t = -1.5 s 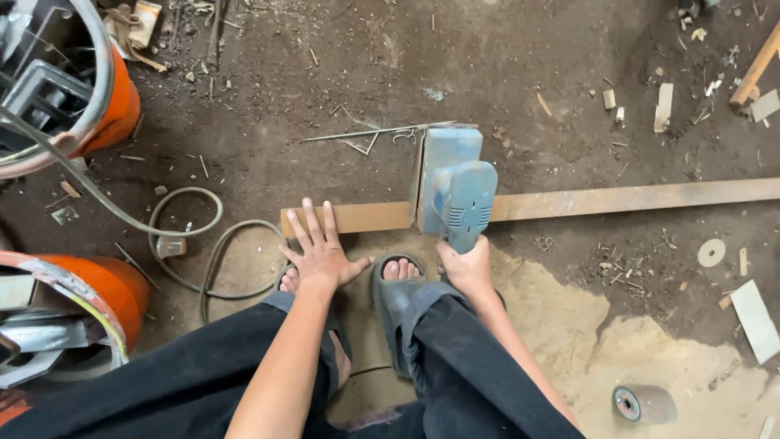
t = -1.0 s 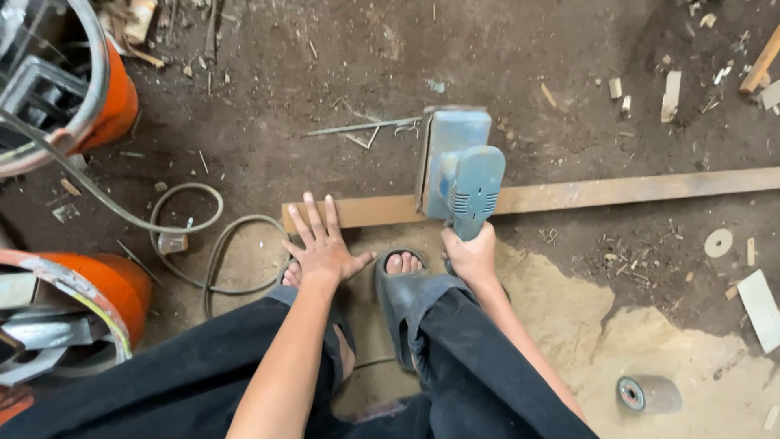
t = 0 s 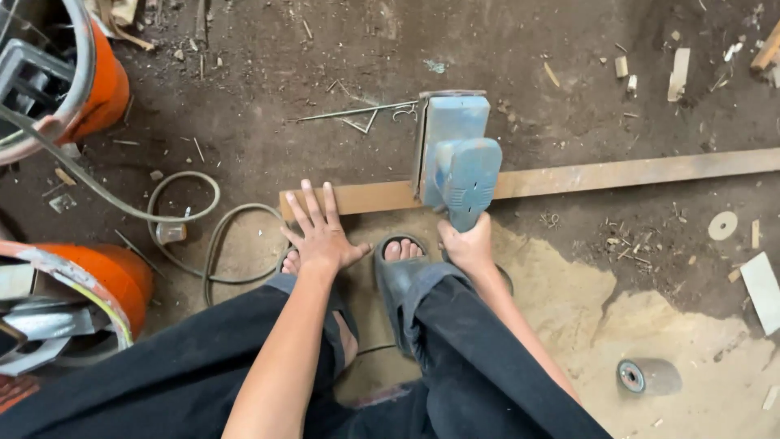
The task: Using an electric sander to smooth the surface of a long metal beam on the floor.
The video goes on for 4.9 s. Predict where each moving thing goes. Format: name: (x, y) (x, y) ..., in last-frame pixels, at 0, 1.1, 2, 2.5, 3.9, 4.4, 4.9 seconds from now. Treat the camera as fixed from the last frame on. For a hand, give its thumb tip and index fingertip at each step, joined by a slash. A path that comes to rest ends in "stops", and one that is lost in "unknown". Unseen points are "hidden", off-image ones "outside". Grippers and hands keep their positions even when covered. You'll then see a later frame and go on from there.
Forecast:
right hand: (439, 220)/(438, 235) (453, 227)/(453, 237) (451, 216)/(451, 224) (457, 224)/(457, 235) (460, 227)/(460, 243) (451, 222)/(453, 233) (458, 229)/(455, 242)

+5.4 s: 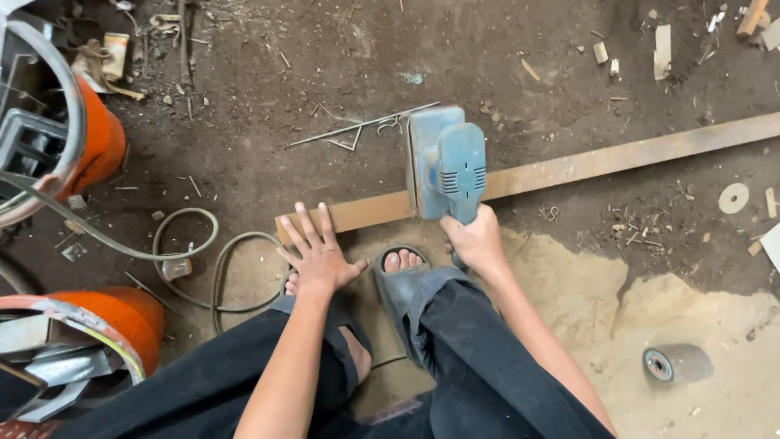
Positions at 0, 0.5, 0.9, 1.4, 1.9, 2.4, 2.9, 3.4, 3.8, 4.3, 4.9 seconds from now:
blue electric sander: (448, 165) (462, 164) (440, 185) (431, 182) (416, 183) (392, 186) (367, 191) (327, 208) (350, 203) (374, 191) (398, 188)
left hand: (364, 265)/(320, 205) (365, 265)/(322, 205) (365, 265)/(322, 205) (365, 264)/(322, 205) (364, 265)/(323, 204) (387, 246)/(340, 180) (366, 244)/(342, 169) (334, 259)/(307, 185) (350, 255)/(328, 178) (369, 236)/(349, 166) (385, 237)/(368, 166)
right hand: (447, 223)/(447, 233) (450, 224)/(452, 234) (449, 234)/(451, 245) (434, 223)/(437, 232) (421, 228)/(426, 232) (396, 232)/(402, 237) (362, 240)/(367, 245) (319, 252)/(335, 260) (334, 247)/(345, 258) (362, 231)/(372, 238) (392, 226)/(394, 239)

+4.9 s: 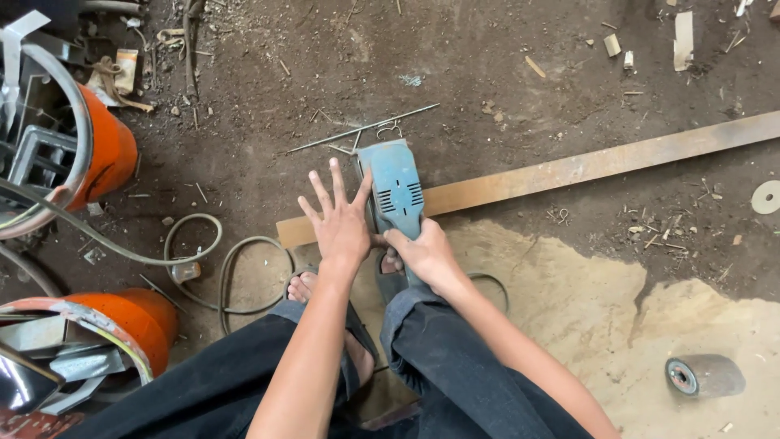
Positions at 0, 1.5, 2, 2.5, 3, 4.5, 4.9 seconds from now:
blue electric sander: (394, 193) (447, 189) (470, 179) (384, 193) (421, 193) (362, 205) (385, 201)
left hand: (386, 241)/(368, 170) (437, 234)/(422, 161) (338, 229)/(303, 204) (392, 241)/(361, 180) (415, 234)/(404, 173) (349, 244)/(343, 191) (368, 243)/(364, 191)
right hand: (388, 231)/(391, 244) (437, 224)/(448, 241) (457, 209)/(462, 223) (378, 232)/(399, 242) (415, 226)/(428, 245) (357, 232)/(375, 244) (379, 227)/(395, 246)

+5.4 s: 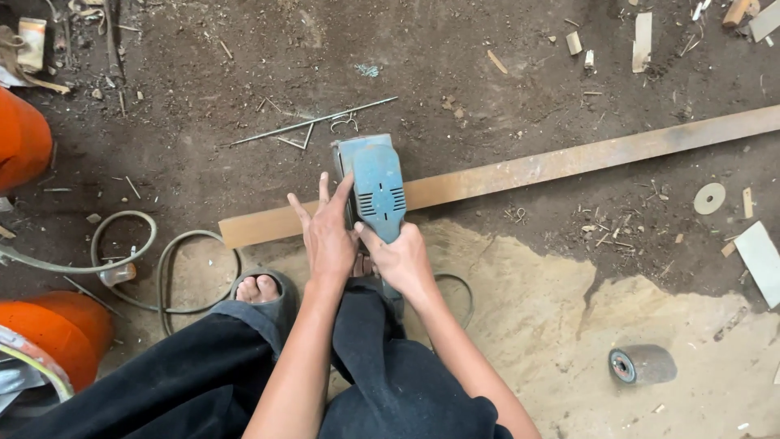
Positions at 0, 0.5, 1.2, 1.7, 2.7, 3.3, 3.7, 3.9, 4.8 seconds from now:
blue electric sander: (373, 193) (399, 188) (458, 183) (519, 202) (416, 202) (426, 189) (390, 185) (374, 192) (351, 186)
left hand: (356, 232)/(353, 176) (383, 223)/(382, 167) (428, 215)/(442, 161) (369, 200)/(357, 167) (392, 231)/(355, 178) (354, 253)/(309, 220) (345, 261)/(307, 226) (317, 252)/(268, 231) (305, 262)/(267, 234)
right hand: (362, 217)/(372, 238) (386, 217)/(392, 244) (432, 205)/(433, 229) (497, 213)/(490, 231) (385, 202)/(414, 221) (413, 216)/(417, 218) (383, 220)/(386, 227) (367, 234)/(375, 241) (349, 226)/(359, 239)

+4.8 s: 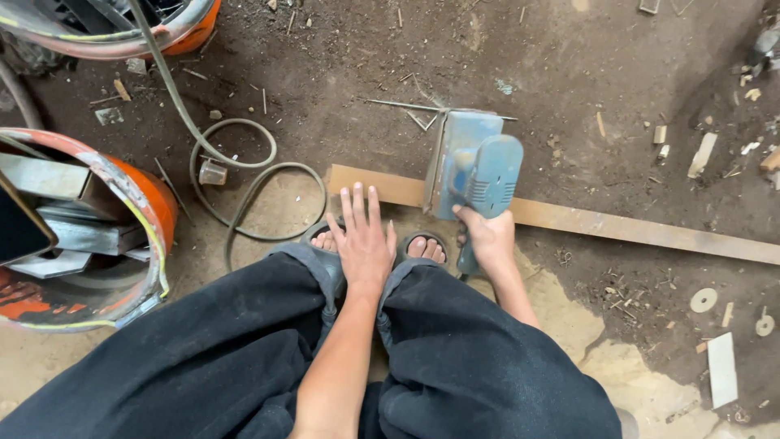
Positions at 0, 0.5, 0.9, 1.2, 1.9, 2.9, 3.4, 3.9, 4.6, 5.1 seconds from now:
blue electric sander: (477, 172) (484, 170) (520, 173) (522, 178) (539, 178) (548, 186) (536, 190) (522, 201) (524, 197) (537, 173)
left hand: (387, 226)/(371, 187) (393, 229)/(376, 189) (401, 229)/(395, 186) (418, 236)/(425, 192) (435, 230)/(433, 192) (435, 229)/(433, 191) (437, 228)/(433, 188) stops
right hand: (458, 207)/(462, 222) (458, 200)/(464, 216) (498, 196)/(500, 212) (503, 207)/(504, 219) (520, 200)/(517, 220) (516, 210)/(524, 222) (509, 220)/(512, 238) (503, 229)/(503, 231) (504, 237)/(509, 246) (503, 226)/(502, 238)

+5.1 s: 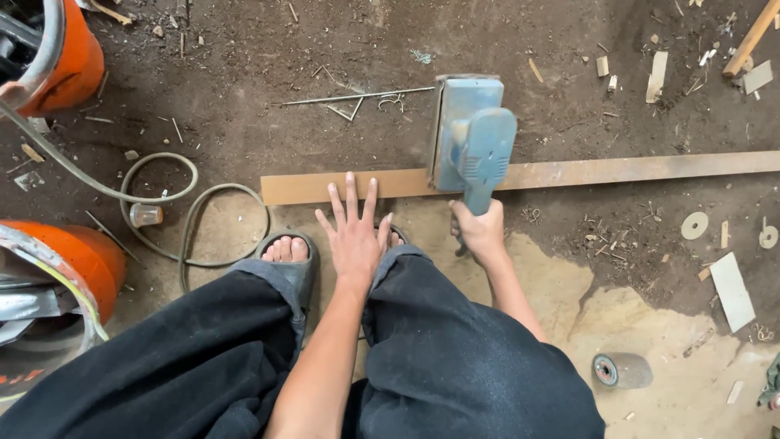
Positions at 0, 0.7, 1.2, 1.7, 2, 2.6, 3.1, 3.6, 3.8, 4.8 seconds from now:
blue electric sander: (473, 143) (487, 151) (498, 148) (504, 150) (499, 150) (498, 145) (500, 153) (507, 150) (501, 162) (494, 156)
right hand: (452, 204)/(453, 216) (470, 204)/(472, 217) (473, 205)/(475, 221) (476, 206)/(477, 220) (478, 207)/(479, 221) (476, 202)/(477, 215) (479, 212)/(481, 227) (482, 205)/(483, 221) (481, 219)/(482, 235) (482, 207)/(483, 221)

